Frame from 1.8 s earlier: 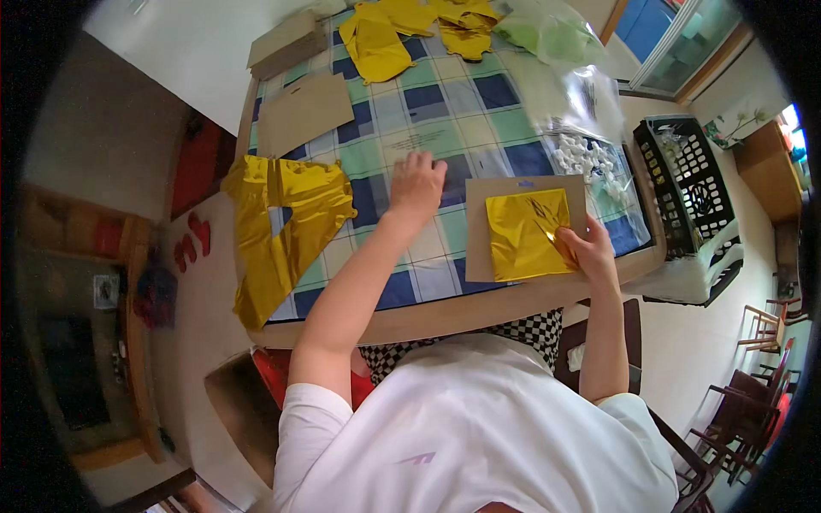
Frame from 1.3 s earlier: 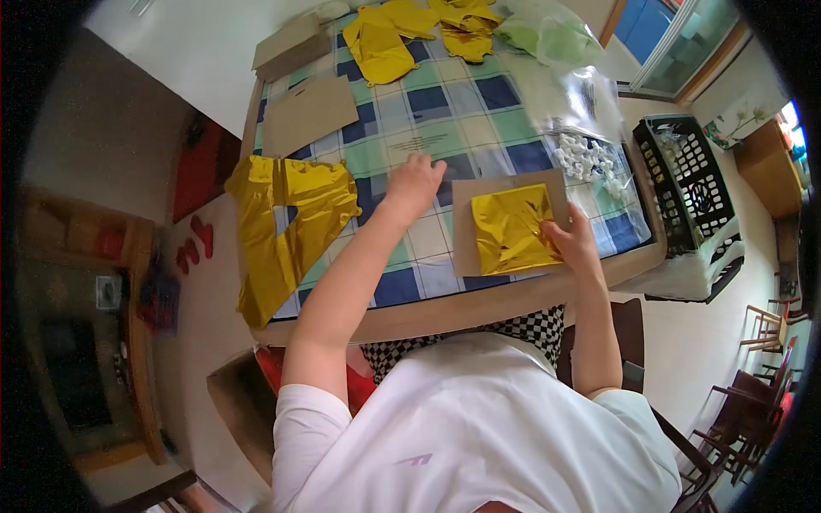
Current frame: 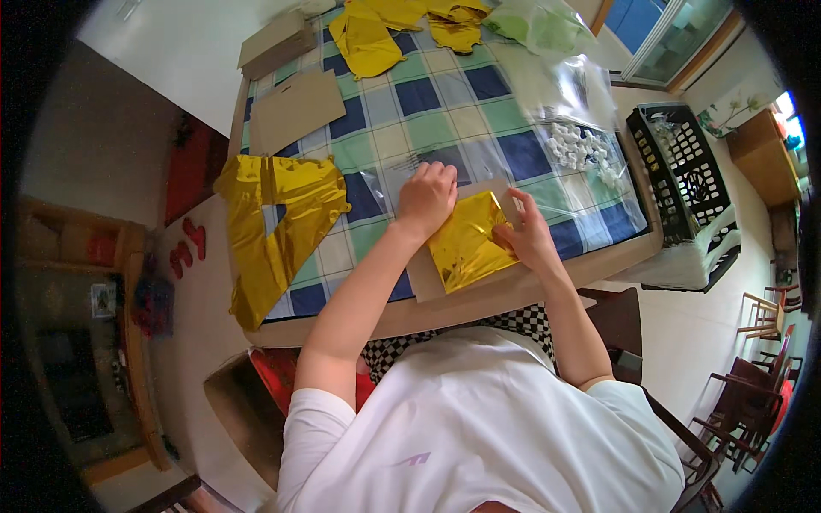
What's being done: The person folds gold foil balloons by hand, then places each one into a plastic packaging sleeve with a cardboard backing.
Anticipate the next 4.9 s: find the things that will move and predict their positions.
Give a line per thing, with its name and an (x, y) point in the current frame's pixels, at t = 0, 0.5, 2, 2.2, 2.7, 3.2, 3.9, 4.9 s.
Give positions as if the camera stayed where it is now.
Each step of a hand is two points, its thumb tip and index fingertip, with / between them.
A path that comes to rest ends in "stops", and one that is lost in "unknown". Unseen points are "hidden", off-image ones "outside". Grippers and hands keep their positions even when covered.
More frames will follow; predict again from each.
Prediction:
folded gold foil balloon: (472, 241) (466, 252) (471, 290) (471, 296) (445, 222) (440, 206) (442, 201) (432, 204)
brown cardboard backing card: (464, 240) (457, 249) (465, 283) (462, 290) (436, 216) (428, 200) (428, 194) (436, 197)
clear plastic sleeve with printed warning: (434, 172) (431, 177) (461, 271) (464, 287) (441, 215) (434, 200) (436, 194) (441, 198)
left hand: (452, 183)/(448, 183) (456, 187)/(453, 185) (406, 283)/(409, 288) (413, 312)/(416, 318) (405, 265)/(390, 245) (435, 212)/(428, 185) (432, 211)/(423, 186) (394, 186)/(390, 167)
right hand: (496, 230)/(507, 193) (490, 234)/(496, 196) (515, 260)/(518, 261) (517, 289)/(521, 293) (504, 226)/(499, 214) (481, 256)/(464, 241) (491, 233)/(476, 217) (460, 256)/(449, 234)

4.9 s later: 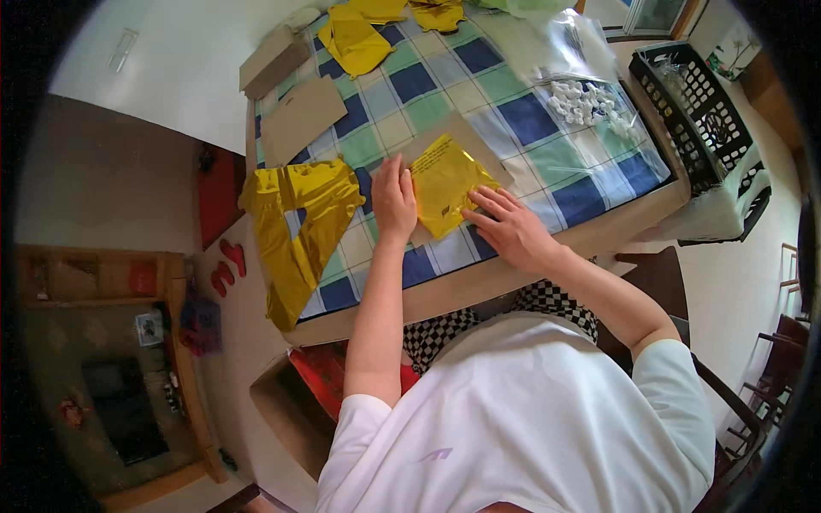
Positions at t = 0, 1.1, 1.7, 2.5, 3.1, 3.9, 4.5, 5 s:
left hand: (406, 173)/(399, 156) (461, 187)/(450, 157) (467, 177)/(450, 156) stops
right hand: (481, 232)/(466, 211) (524, 205)/(527, 201) (511, 197)/(513, 194) (517, 203)/(515, 199) (507, 195)/(508, 191) (530, 197)/(526, 191) stops

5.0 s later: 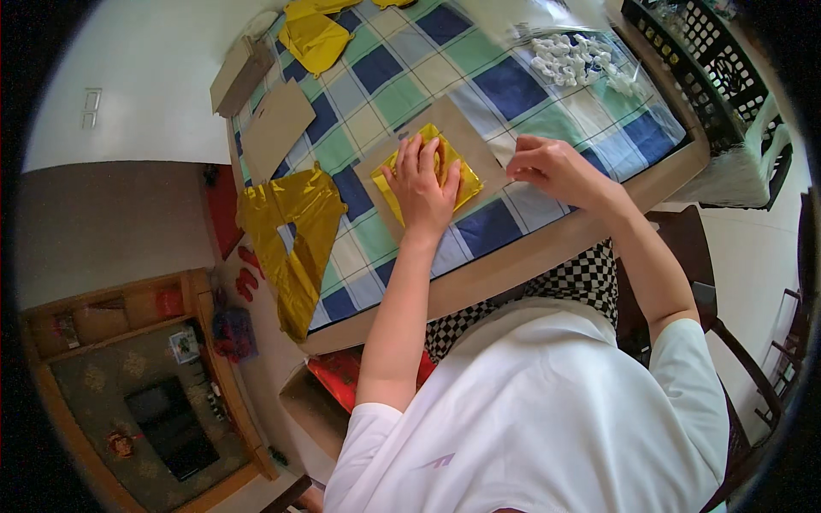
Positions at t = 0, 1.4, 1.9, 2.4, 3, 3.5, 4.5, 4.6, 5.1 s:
right hand: (517, 176)/(513, 174) (516, 170)/(512, 167) (515, 166)/(512, 164) (513, 186)/(509, 182) (509, 181)/(506, 175) (506, 184)/(500, 180) (504, 188)/(492, 179) (505, 169)/(487, 159) (522, 174)/(481, 155)

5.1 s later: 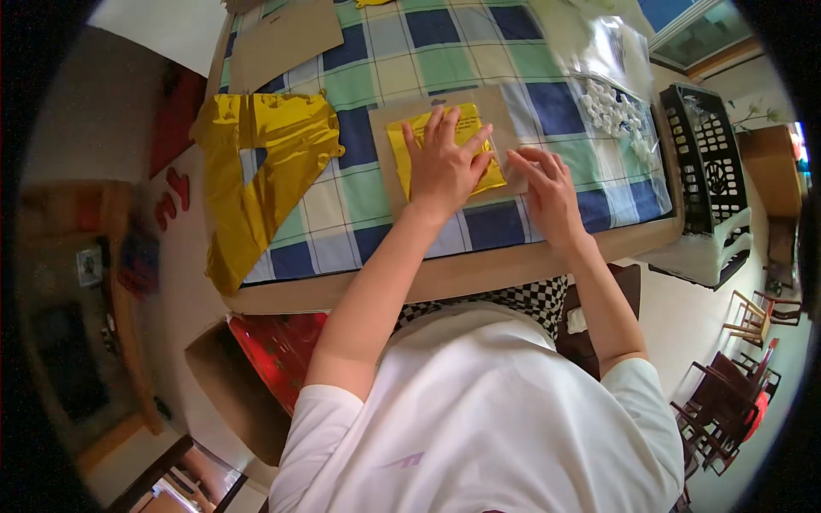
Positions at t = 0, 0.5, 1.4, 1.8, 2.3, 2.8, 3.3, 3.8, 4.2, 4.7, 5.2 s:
right hand: (534, 187)/(509, 154) (534, 195)/(509, 170) (529, 222)/(507, 199) (530, 214)/(511, 179) (523, 208)/(497, 179) (518, 212)/(496, 188) (516, 201)/(494, 174) (500, 200)/(493, 173) (498, 190)/(492, 165) stops

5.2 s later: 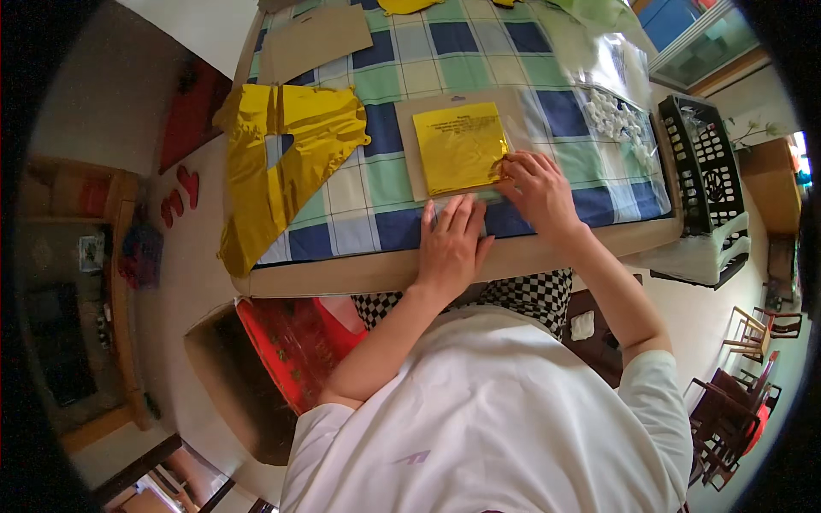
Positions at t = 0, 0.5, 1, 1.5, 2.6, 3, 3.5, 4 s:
left hand: (488, 238)/(479, 204) (494, 245)/(474, 210) (492, 251)/(476, 216) (486, 248)/(475, 218) (436, 98)/(425, 97) (501, 251)/(499, 221) (505, 247)/(497, 213) (472, 139)/(479, 117)

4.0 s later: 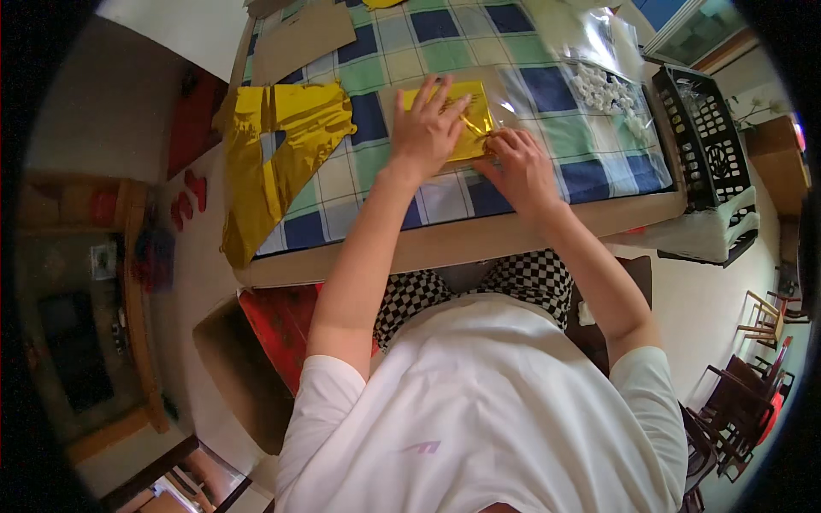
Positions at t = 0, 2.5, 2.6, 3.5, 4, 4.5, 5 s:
left hand: (458, 121)/(464, 99) (477, 138)/(484, 112) (477, 138)/(483, 112) (476, 141)/(484, 115) (477, 138)/(484, 112) (478, 139)/(485, 112) (484, 141)/(486, 111)
right hand: (482, 163)/(491, 145) (527, 178)/(521, 158) (527, 179)/(520, 159) (528, 181)/(517, 159) (520, 160)/(509, 131) (519, 171)/(507, 136) (529, 161)/(530, 153)

